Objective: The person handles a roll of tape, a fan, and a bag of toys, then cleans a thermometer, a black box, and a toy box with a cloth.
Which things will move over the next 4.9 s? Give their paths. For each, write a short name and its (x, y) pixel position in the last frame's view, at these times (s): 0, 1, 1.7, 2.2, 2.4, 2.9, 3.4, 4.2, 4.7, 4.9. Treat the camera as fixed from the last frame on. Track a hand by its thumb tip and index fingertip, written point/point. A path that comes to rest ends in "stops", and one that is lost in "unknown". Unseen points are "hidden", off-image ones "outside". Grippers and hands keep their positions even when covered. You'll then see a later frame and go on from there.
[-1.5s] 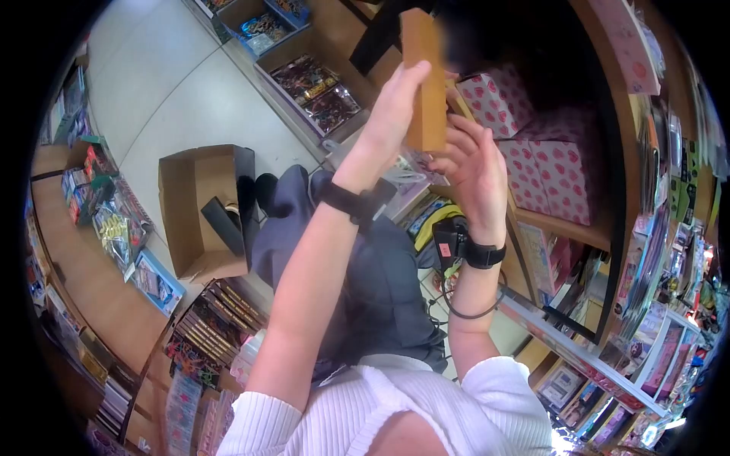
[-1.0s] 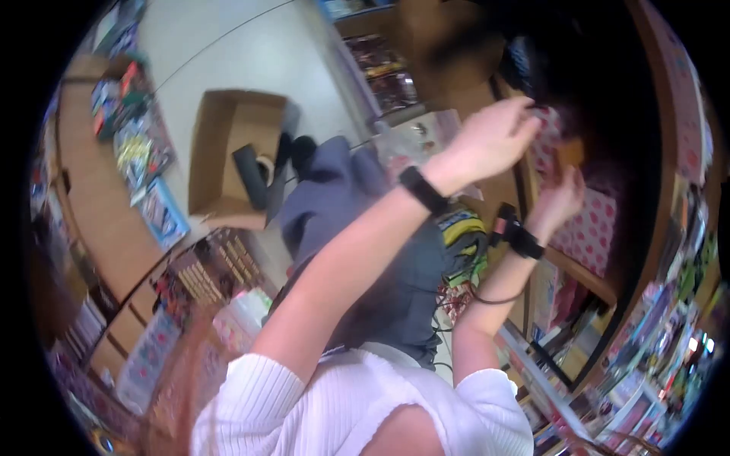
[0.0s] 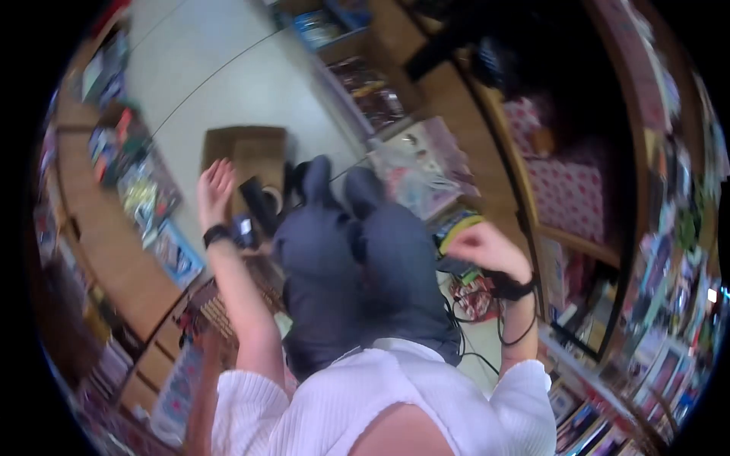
slim orange-brown box: (542, 140) (542, 140) hidden hidden hidden hidden (531, 65) (537, 95) (565, 139) (564, 144)
slim black box: (259, 204) (258, 205) (281, 117) (540, 128) (548, 145) (548, 164) (562, 144) (561, 135) hidden hidden
left hand: (209, 164)/(219, 157) (264, 199)/(253, 200) (276, 124)/(285, 113) (538, 118)/(540, 125) (548, 116)/(543, 123) (538, 142)/(535, 139) (510, 75)/(504, 73) (527, 97)/(519, 92) (560, 140)/(554, 129) (557, 147)/(552, 130)
right hand: (455, 249)/(456, 250) (447, 308)/(470, 314) (560, 150)/(568, 141) (523, 159)/(557, 136) (544, 162)/(569, 153) (562, 193)/(558, 162) (559, 148)/(578, 129) (537, 144)/(552, 129) (515, 189)/(524, 175) (508, 187)/(518, 173)

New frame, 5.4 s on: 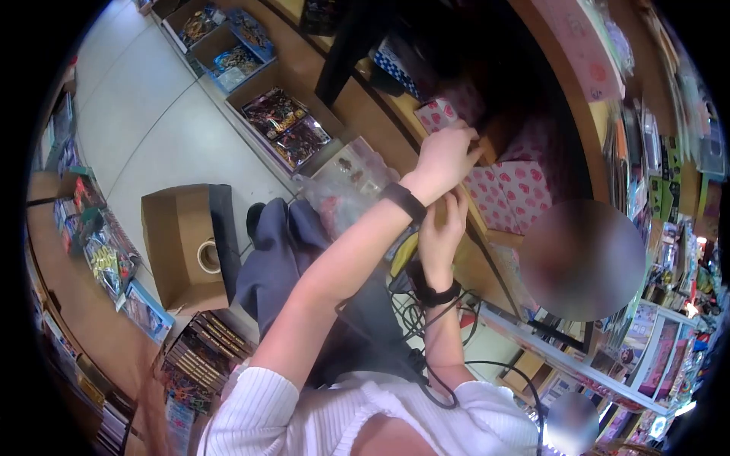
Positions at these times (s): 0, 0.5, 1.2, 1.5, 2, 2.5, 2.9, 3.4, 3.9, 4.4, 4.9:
yellow tape roll: (210, 256) (210, 256) (216, 256) (211, 258) (212, 261) (201, 255) (196, 258) (189, 268) (200, 266) stops
yellow tape roll with loose end: hidden hidden hidden hidden hidden (209, 242) (209, 242) (209, 242) (216, 242) (169, 227) (311, 171)
left hand: (480, 144)/(471, 131) (222, 72)/(252, 75) (217, 247)/(220, 246) (205, 251)/(201, 248) (206, 251)/(203, 248) (191, 248)/(189, 248) (190, 257)/(188, 261) (186, 266)/(188, 270) (210, 229)/(211, 229) (163, 239)/(157, 237) (294, 163)/(294, 119)
right hand: (433, 197)/(440, 181) (400, 195)/(402, 181) (380, 190)/(381, 176) (382, 195)/(383, 181) (379, 197)/(379, 185) (375, 203)/(373, 190) (372, 198)/(371, 186) unknown

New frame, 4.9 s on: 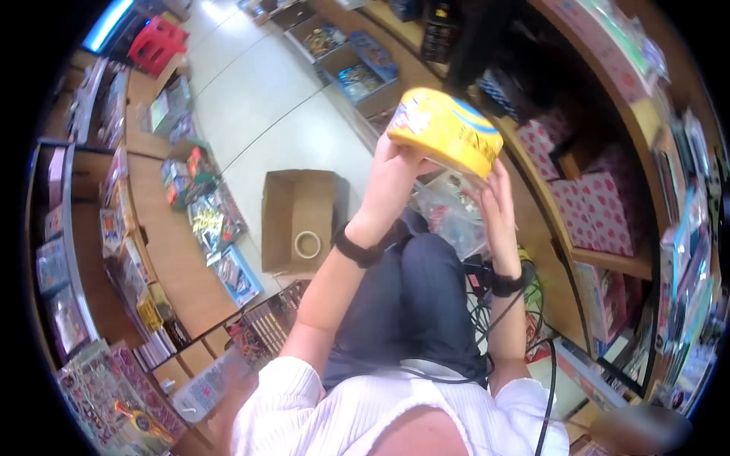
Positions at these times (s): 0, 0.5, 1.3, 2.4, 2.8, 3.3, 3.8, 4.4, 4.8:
yellow tape roll with loose end: (445, 132) (483, 114) (436, 96) (490, 142) (489, 147) (491, 148) (494, 157) (486, 132) (430, 103)
small scrap of tape: hidden hidden hidden hidden hidden hidden hidden (579, 132) (627, 157)
left hand: (430, 136)/(430, 111) (481, 120)/(485, 110) (435, 97)/(439, 96) (472, 130)/(467, 118) (475, 134)/(468, 122) (480, 137)/(474, 122) (500, 144)/(488, 126) (474, 106)/(467, 110) (402, 87)/(404, 95)
right hand: (483, 185)/(487, 152) (534, 195)/(523, 187) (590, 193)/(592, 187) (581, 130)/(579, 122) (504, 119)/(502, 100) (502, 141)/(494, 122) (508, 145)/(501, 130) (595, 145)/(583, 136) (624, 165)/(617, 153)

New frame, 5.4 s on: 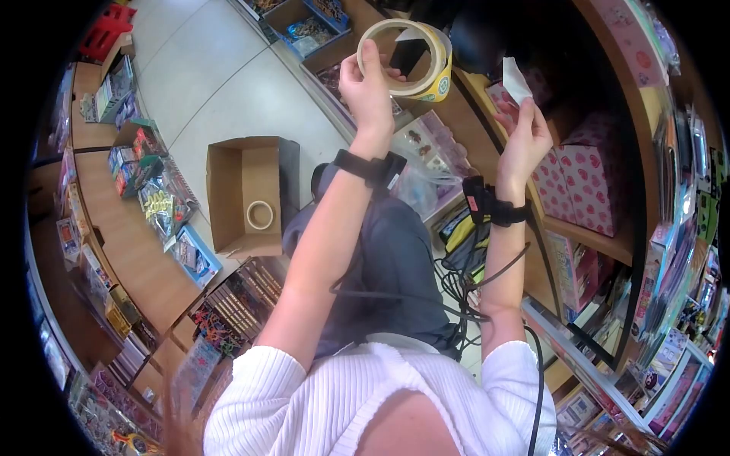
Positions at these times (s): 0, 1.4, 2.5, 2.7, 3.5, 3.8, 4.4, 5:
yellow tape roll: (260, 214) (260, 214) (260, 214) (260, 214) (260, 214) (261, 215) (263, 216) (247, 168)
yellow tape roll with loose end: (403, 59) (439, 82) (456, 108) (459, 114) (355, 154) (401, 98) (319, 29) (369, 73)
left hand: (367, 40)/(376, 50) (407, 51)/(433, 57) (453, 75)/(451, 71) (464, 96)/(452, 63) (356, 130)/(343, 98) (197, 148)/(197, 141) (273, 208)/(265, 206) (250, 163)/(252, 167)
right hand: (532, 98)/(517, 91) (464, 165)/(455, 167) (495, 110)/(495, 91) (479, 110)/(483, 88) (380, 145)/(366, 107) (436, 99)/(450, 52) (336, 63)/(322, 18) (390, 70)/(405, 50)

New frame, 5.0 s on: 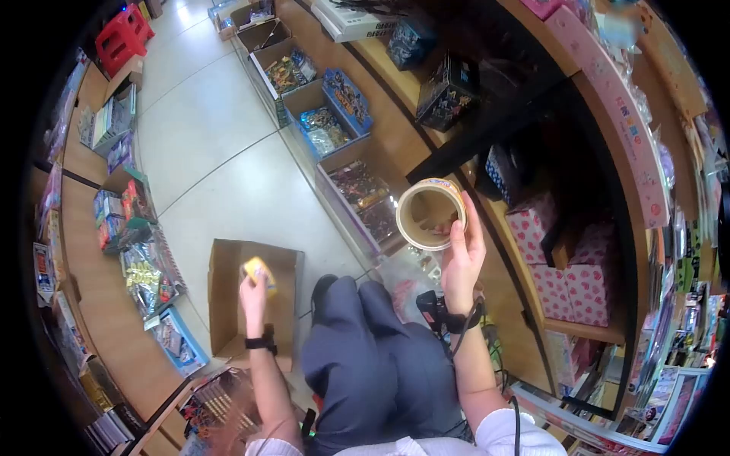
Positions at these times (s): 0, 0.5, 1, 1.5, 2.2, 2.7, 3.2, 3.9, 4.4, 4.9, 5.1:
slim orange-brown box: (563, 250) (563, 250) (563, 250) (563, 250) (571, 233) (556, 240) (559, 235) (558, 197) hidden hidden hidden
yellow tape roll: (259, 275) (505, 246) (559, 270) (527, 248) (478, 207) (462, 193) (438, 181) (430, 178) (451, 176) (466, 180) (460, 179)
yellow tape roll with loose end: (431, 214) (493, 217) (523, 281) (519, 260) (505, 214) (495, 203) (481, 183) (476, 178) (468, 179) (480, 185) (475, 182)
left hand: (262, 269)/(262, 272) (501, 286)/(508, 271) (547, 254)/(550, 215) (514, 249)/(520, 222) (469, 216)/(466, 200) (454, 200)/(449, 190) (432, 190)/(419, 171) (421, 187)/(401, 164) (435, 179)/(419, 153) (452, 181)/(439, 163) (446, 180)/(433, 159)
right hand: (457, 217)/(465, 192) (517, 255)/(517, 229) (544, 288)/(543, 271) (545, 260)/(541, 236) (548, 225)/(563, 221) (556, 220)/(570, 220) (552, 209)/(554, 213) (550, 199)/(556, 199) (553, 176)/(558, 170) (560, 201)/(555, 186) (549, 188)/(548, 185)

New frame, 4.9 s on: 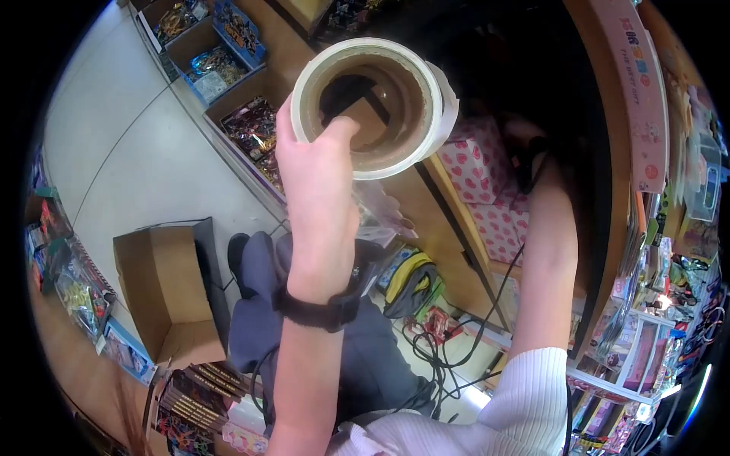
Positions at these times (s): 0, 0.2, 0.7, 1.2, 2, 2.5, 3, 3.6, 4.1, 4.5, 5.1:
yellow tape roll: (366, 108) (361, 107) (359, 105) (398, 133) (370, 128) (401, 146) (413, 173) (522, 148) (519, 158) stops
yellow tape roll with loose end: (394, 113) (388, 109) (383, 109) (425, 140) (412, 135) (435, 157) (402, 189) (492, 152) (492, 157) stops
left hand: (346, 111)/(327, 86) (337, 111)/(316, 82) (333, 112)/(311, 80) (388, 140)/(368, 105) (388, 150)/(393, 145) (406, 167)/(416, 158) (400, 174)/(412, 129) (470, 149)/(436, 114) (456, 153)/(431, 124) (480, 175)/(464, 145) (464, 165)/(457, 138)
right hand: (506, 130)/(498, 112) (492, 114)/(490, 110) (472, 98)/(476, 92) (490, 84)/(448, 90) (449, 184)/(447, 155) (483, 169)/(483, 159) (468, 208)/(456, 171) (533, 160)/(518, 149) (544, 172)/(529, 161) (551, 227)/(547, 210) (496, 278)/(495, 267)

